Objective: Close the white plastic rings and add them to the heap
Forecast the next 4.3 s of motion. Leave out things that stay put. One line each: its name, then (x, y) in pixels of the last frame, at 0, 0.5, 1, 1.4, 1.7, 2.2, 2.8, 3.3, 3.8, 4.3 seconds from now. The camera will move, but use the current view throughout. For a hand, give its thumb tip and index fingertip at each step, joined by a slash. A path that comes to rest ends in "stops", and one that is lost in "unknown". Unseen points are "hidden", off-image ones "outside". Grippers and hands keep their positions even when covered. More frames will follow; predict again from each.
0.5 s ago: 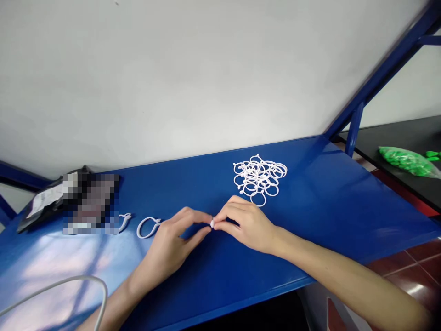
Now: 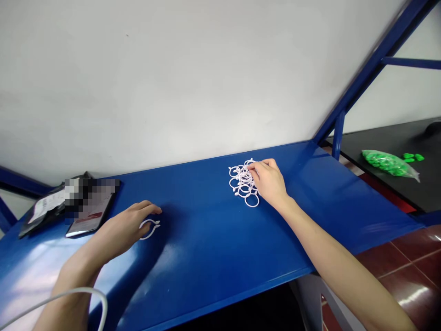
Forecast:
white plastic ring: (147, 229) (182, 218) (208, 222) (205, 220) (207, 219) (207, 221) (221, 196) hidden hidden hidden
white plastic ring: (119, 226) (119, 226) (119, 226) (119, 226) (119, 226) (119, 226) (119, 226) (134, 218) (208, 225) (207, 222)
left hand: (152, 222)/(162, 214) (180, 213)/(180, 215) (203, 221)/(205, 222) (203, 218)/(204, 220) (204, 217)/(204, 217) (208, 224)/(208, 223) (166, 207)/(174, 199) (140, 209)/(140, 212) (205, 223)/(203, 228) (207, 221)/(207, 222)
right hand: (251, 169)/(247, 170) (242, 177)/(238, 177) (212, 217)/(209, 218) (209, 218)/(210, 217) (210, 216)/(210, 213) (210, 222)/(210, 225) (221, 199)/(221, 200) (240, 179)/(238, 178) (211, 222)/(210, 220) (210, 221)/(208, 222)

